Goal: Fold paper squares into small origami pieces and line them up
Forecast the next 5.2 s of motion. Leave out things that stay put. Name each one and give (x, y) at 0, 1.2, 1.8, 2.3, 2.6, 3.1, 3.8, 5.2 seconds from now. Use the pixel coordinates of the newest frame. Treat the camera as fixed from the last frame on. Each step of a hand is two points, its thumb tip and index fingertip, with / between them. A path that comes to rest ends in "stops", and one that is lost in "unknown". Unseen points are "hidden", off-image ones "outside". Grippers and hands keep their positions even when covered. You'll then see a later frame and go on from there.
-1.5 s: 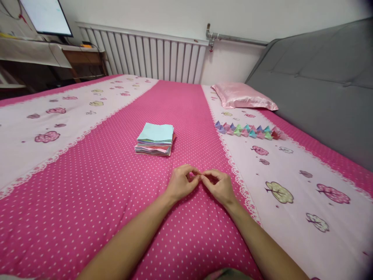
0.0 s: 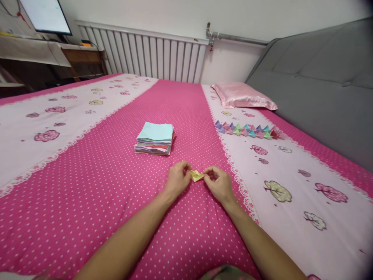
left hand: (187, 173)/(191, 172) (195, 179)/(197, 179) (194, 178)/(196, 179) (193, 176)/(191, 178) (191, 176)/(190, 179) (192, 175)/(192, 179) (195, 176)/(192, 179) (191, 173)/(190, 177)
right hand: (205, 175)/(203, 174) (200, 182)/(194, 179) (199, 176)/(196, 175) (197, 175)/(195, 176) (197, 176)/(195, 177) (201, 177)/(200, 178) (199, 175)/(200, 179) (204, 175)/(201, 179)

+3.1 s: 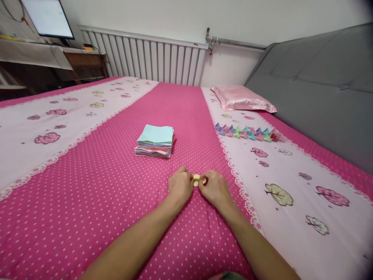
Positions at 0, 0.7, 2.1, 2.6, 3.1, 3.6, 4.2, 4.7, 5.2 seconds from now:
yellow origami piece: (196, 179) (197, 179) (198, 181) (198, 181) (199, 178) (203, 173) (308, 225) (308, 222) (312, 214)
left hand: (193, 179)/(192, 182) (195, 179)/(193, 182) (192, 176)/(190, 180) (195, 179)/(193, 180) (185, 168)/(188, 164) (178, 172)/(181, 170) (173, 253)/(178, 222) (175, 254)/(179, 221) (222, 232)/(214, 204)
right hand: (202, 180)/(201, 181) (200, 178)/(201, 182) (205, 178)/(202, 182) (203, 180)/(201, 183) (206, 185)/(204, 171) (208, 182)/(207, 180) (317, 246)/(308, 235) (314, 243)/(305, 231) (328, 236)/(317, 226)

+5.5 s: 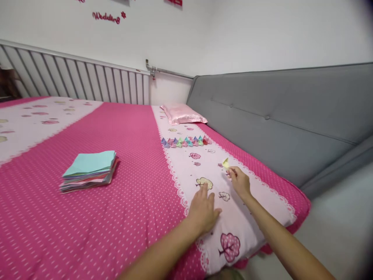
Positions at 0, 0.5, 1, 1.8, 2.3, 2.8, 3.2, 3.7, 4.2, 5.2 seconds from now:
yellow origami piece: (226, 164) (218, 147) stops
light blue paper square: (90, 163) (90, 163) (90, 163) (90, 163) (90, 163) (90, 163) (90, 163) (94, 166) (99, 164) (95, 165)
left hand: (222, 209)/(214, 194) (225, 200)/(219, 188) (223, 195)/(218, 189) (222, 198)/(218, 190) (227, 200)/(221, 189) (204, 261)/(207, 234) (65, 215)/(69, 197) (107, 174)/(104, 163) (111, 172)/(109, 168) (102, 169)/(107, 166)
right hand: (231, 170)/(228, 169) (222, 150)/(220, 149) (218, 146)/(216, 146) (221, 147)/(223, 143) (236, 172)/(241, 169) (254, 205)/(261, 198) (202, 214)/(208, 202) (200, 216)/(205, 205) stops

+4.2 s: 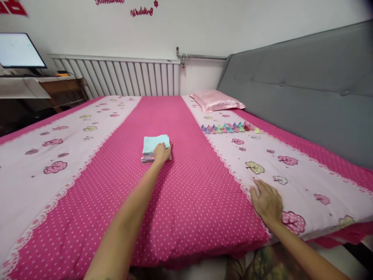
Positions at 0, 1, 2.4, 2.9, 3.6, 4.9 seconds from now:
light blue paper square: (156, 143) (155, 143) (202, 193) (203, 190) (198, 191) (201, 184)
left hand: (169, 148)/(165, 145) (164, 145)/(165, 144) (194, 188)/(189, 177) (201, 187)/(199, 174) (198, 192)/(194, 179) (203, 204)/(199, 185)
right hand: (253, 187)/(255, 180) (253, 187)/(255, 180) (208, 181)/(209, 166) (201, 177)/(199, 163) (195, 188)/(195, 176) (213, 176)/(212, 164)

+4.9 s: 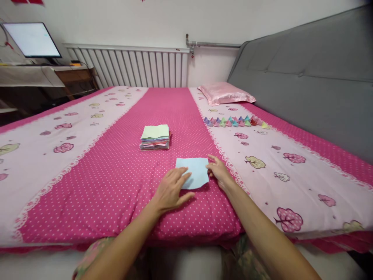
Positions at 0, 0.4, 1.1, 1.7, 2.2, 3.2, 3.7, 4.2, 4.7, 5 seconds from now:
left hand: (191, 191)/(190, 173) (177, 178)/(184, 180) (172, 179)/(182, 180) (188, 173)/(189, 160) (188, 179)/(187, 167) (169, 172)/(168, 164) (170, 178)/(176, 169) (175, 178)/(178, 169) (169, 169)/(175, 163) (177, 172)/(177, 164)
right hand: (207, 166)/(207, 155) (205, 172)/(206, 167) (209, 181)/(208, 170) (188, 171)/(187, 157) (183, 176)/(187, 164) (205, 169)/(208, 160) (213, 178)/(203, 167) (204, 175)/(200, 169) (212, 167)/(203, 158) (204, 169)/(201, 159)

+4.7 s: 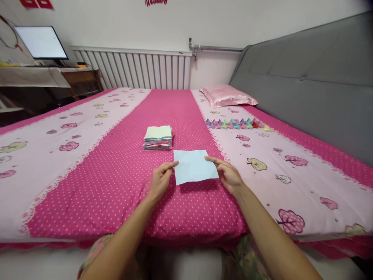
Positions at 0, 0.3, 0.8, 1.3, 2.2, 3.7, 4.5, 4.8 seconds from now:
light blue paper square: (194, 166) (194, 166) (192, 166) (191, 169) (195, 165) (186, 172) (190, 175) (193, 183)
left hand: (172, 169)/(178, 162) (180, 171)/(180, 164) (179, 172)/(181, 169) (182, 174)/(184, 172) (169, 163)/(169, 164) (180, 171)/(189, 172) (192, 182)/(197, 183) (195, 190)/(198, 194)
right hand: (214, 168)/(206, 159) (206, 169)/(204, 159) (202, 171)/(200, 167) (198, 173)/(195, 170) (212, 162)/(212, 162) (192, 181)/(188, 179) (191, 179)/(196, 170) (191, 180)/(194, 175)

